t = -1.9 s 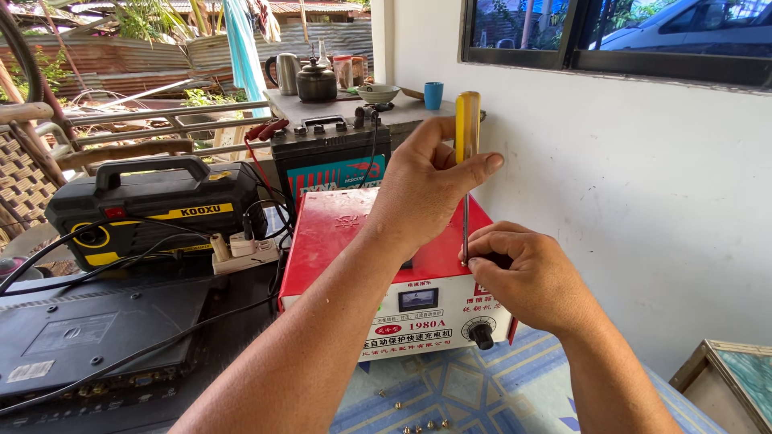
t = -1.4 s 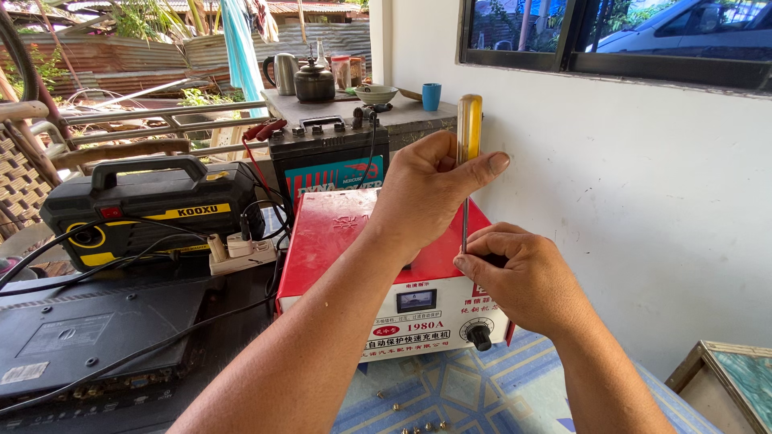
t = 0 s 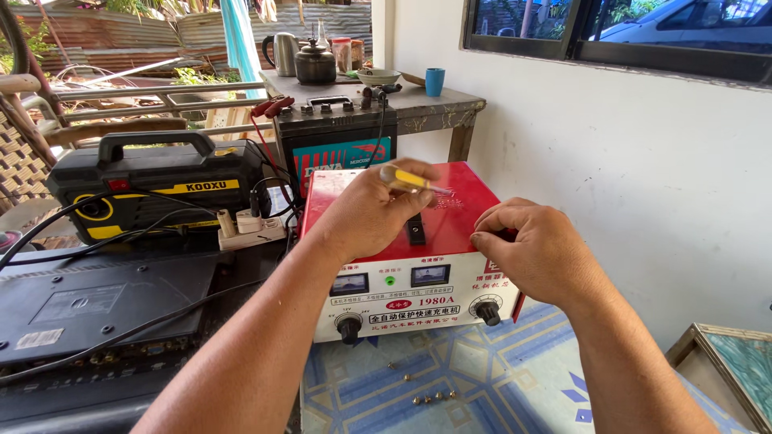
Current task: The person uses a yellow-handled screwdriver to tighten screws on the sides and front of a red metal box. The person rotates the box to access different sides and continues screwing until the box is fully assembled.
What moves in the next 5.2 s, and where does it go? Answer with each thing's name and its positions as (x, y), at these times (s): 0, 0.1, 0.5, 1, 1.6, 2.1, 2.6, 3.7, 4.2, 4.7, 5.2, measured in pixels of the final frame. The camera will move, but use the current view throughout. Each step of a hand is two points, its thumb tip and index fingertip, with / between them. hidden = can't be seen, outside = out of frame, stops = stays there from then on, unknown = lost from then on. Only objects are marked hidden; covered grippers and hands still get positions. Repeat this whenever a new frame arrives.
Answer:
yellow-handled screwdriver: (416, 182) (416, 186) (399, 186) (391, 182) (392, 184) (390, 182) (392, 182) (392, 182) (395, 186) (392, 186) (415, 240)
left hand: (432, 193)/(440, 181) (428, 198)/(437, 188) (418, 196)/(429, 189) (411, 188)/(418, 182) (412, 188)/(418, 184) (409, 188)/(418, 187) (408, 190)/(416, 185) (411, 190)/(418, 186) (413, 198)/(419, 188) (412, 197)/(417, 189) (426, 241)/(434, 215)
right hand: (475, 237)/(478, 240) (481, 238)/(477, 237) (480, 238)/(478, 239) (475, 239)/(476, 239) (475, 236)/(473, 240) (473, 237)/(470, 235) (468, 235)/(475, 237) (472, 235)/(478, 234) (474, 232)/(475, 236) (474, 229)/(468, 231) (464, 277)/(465, 273)

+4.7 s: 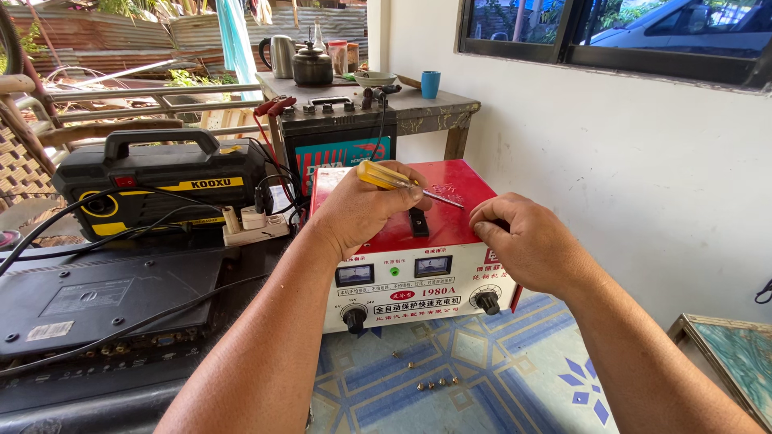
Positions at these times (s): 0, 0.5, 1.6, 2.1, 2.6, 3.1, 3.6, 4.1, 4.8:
yellow-handled screwdriver: (401, 183) (424, 234) (411, 351) (410, 350) (377, 281) (377, 278) (371, 252) (457, 246) (452, 228)
red metal battery charger box: (416, 246) (416, 246) (416, 246) (416, 246) (424, 246) (412, 250) (411, 248) (405, 234) (405, 239)
left hand: (420, 193)/(424, 186) (435, 235)/(442, 210) (410, 354)/(426, 319) (406, 353)/(419, 323) (388, 280)/(383, 233) (381, 284)/(385, 238) (378, 249)/(364, 215) (444, 253)/(457, 210) (458, 222)/(448, 197)
right hand: (479, 224)/(473, 226) (470, 268)/(471, 266) (445, 354)/(443, 343) (459, 323)/(453, 308) (505, 249)/(503, 248) (505, 216)/(491, 221) (524, 211)/(494, 225) (485, 182)/(463, 185) (480, 175)/(470, 176)

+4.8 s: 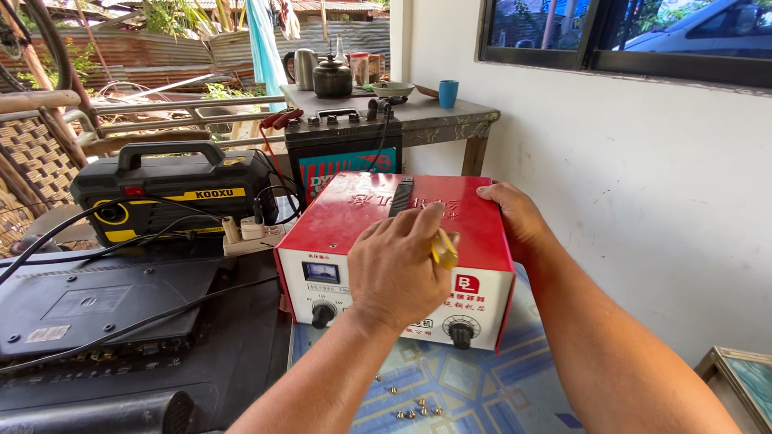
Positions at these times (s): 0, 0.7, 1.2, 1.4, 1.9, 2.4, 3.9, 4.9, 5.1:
yellow-handled screwdriver: (442, 245) (443, 219) (383, 207) (374, 208) (411, 225) (346, 209) (295, 369) (315, 400) (323, 387)
red metal battery charger box: (398, 253) (396, 255) (410, 251) (408, 253) (415, 253) (410, 252) (396, 267) (399, 277) (399, 277)
left hand: (449, 238)/(438, 212) (455, 218)/(439, 195) (403, 201)/(397, 188) (401, 201)/(399, 195) (425, 217)/(412, 198) (368, 199)/(359, 194) (318, 352)/(302, 344) (335, 384)/(317, 374) (342, 373)/(325, 364)
right hand: (484, 187)/(475, 188) (498, 187)/(494, 192) (504, 207)/(504, 205) (487, 232)/(491, 210) (508, 215)/(508, 218) (495, 224)/(506, 240) (345, 305)/(363, 256) (326, 303)/(313, 315) (328, 303)/(315, 314)

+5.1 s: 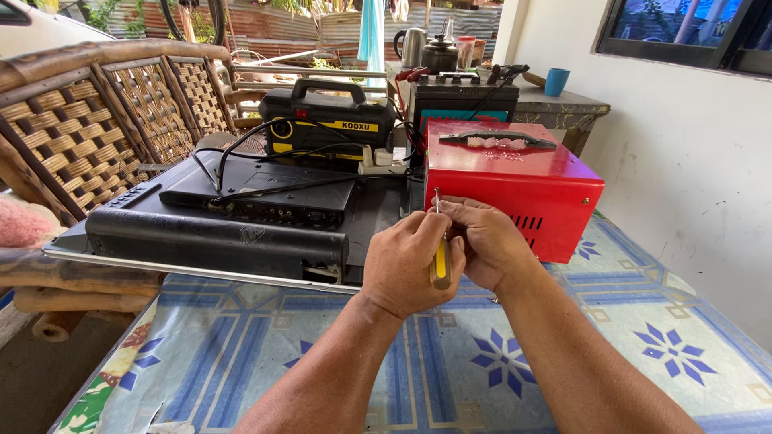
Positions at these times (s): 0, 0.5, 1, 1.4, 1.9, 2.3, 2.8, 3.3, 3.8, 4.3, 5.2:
left hand: (456, 240)/(445, 231) (454, 247)/(442, 235) (454, 246)/(442, 241) (454, 245)/(442, 242) (456, 244)/(442, 240) (455, 242)/(441, 240) (457, 237)/(443, 239) (461, 239)/(443, 245) (465, 233)/(445, 232) (469, 237)/(447, 218) (476, 250)/(451, 223)

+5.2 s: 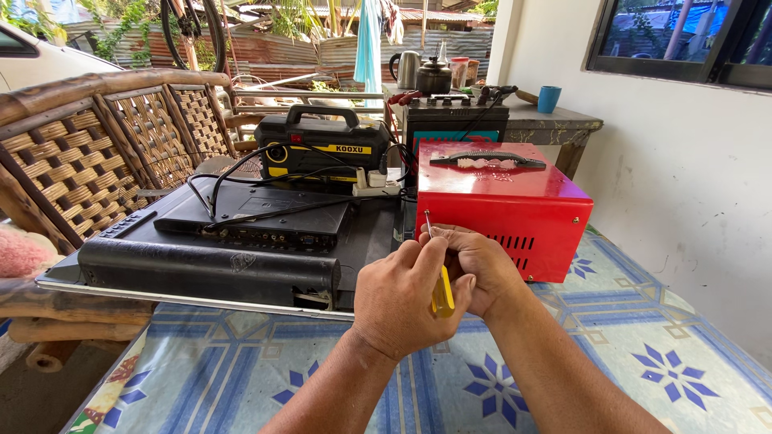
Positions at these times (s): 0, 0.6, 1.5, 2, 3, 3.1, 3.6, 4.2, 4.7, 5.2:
yellow-handled screwdriver: (439, 275) (443, 281) (432, 278) (431, 276) (432, 278) (432, 278) (439, 275) (432, 276) (431, 277) (422, 276)
left hand: (466, 278)/(441, 251) (472, 263)/(439, 280) (453, 277)/(439, 266) (443, 275)/(429, 271) (443, 280)/(426, 280) (447, 278)/(427, 278) (449, 288)/(436, 271) (446, 280)/(425, 276) (448, 271)/(429, 276) (442, 277)/(425, 265)
right hand: (436, 225)/(428, 232) (438, 231)/(421, 240) (441, 244)/(419, 240) (435, 232)/(412, 241) (439, 237)/(418, 238) (442, 243)/(417, 238) (440, 239)/(417, 237) (444, 245)/(419, 238) (431, 241)/(414, 237) (429, 248)/(412, 238)

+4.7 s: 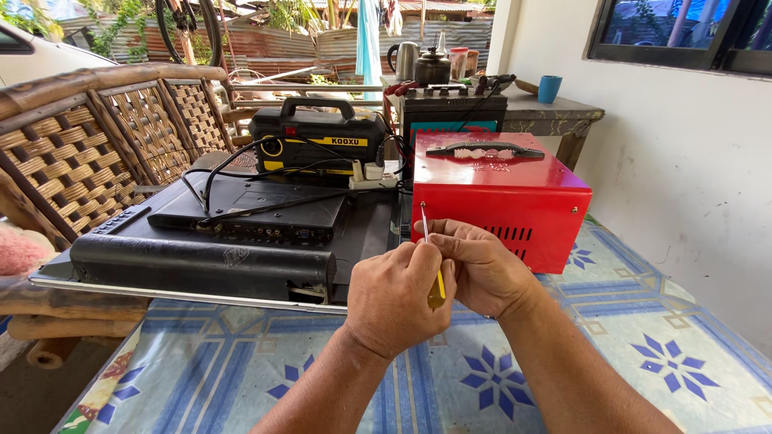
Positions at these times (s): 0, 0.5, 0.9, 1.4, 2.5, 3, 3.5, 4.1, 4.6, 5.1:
yellow-handled screwdriver: (434, 268) (426, 267) (430, 267) (433, 271) (433, 232) (431, 229) (448, 209) (417, 185) (431, 189) (463, 210)
left hand: (452, 262)/(433, 267) (446, 268)/(429, 256) (454, 263)/(432, 259) (456, 272)/(426, 215) (448, 285)/(425, 253) (447, 280)/(429, 259) (442, 242)/(427, 216) (434, 206)/(424, 212) (444, 214)/(431, 216) (472, 235)/(461, 240)
right hand: (434, 232)/(416, 229) (432, 239)/(415, 230) (433, 232)/(411, 235) (438, 232)/(419, 235) (440, 237)/(422, 236) (446, 232)/(426, 224) (533, 193)/(583, 183) (539, 193)/(561, 194) (533, 212)/(574, 198) (464, 211)/(449, 218)

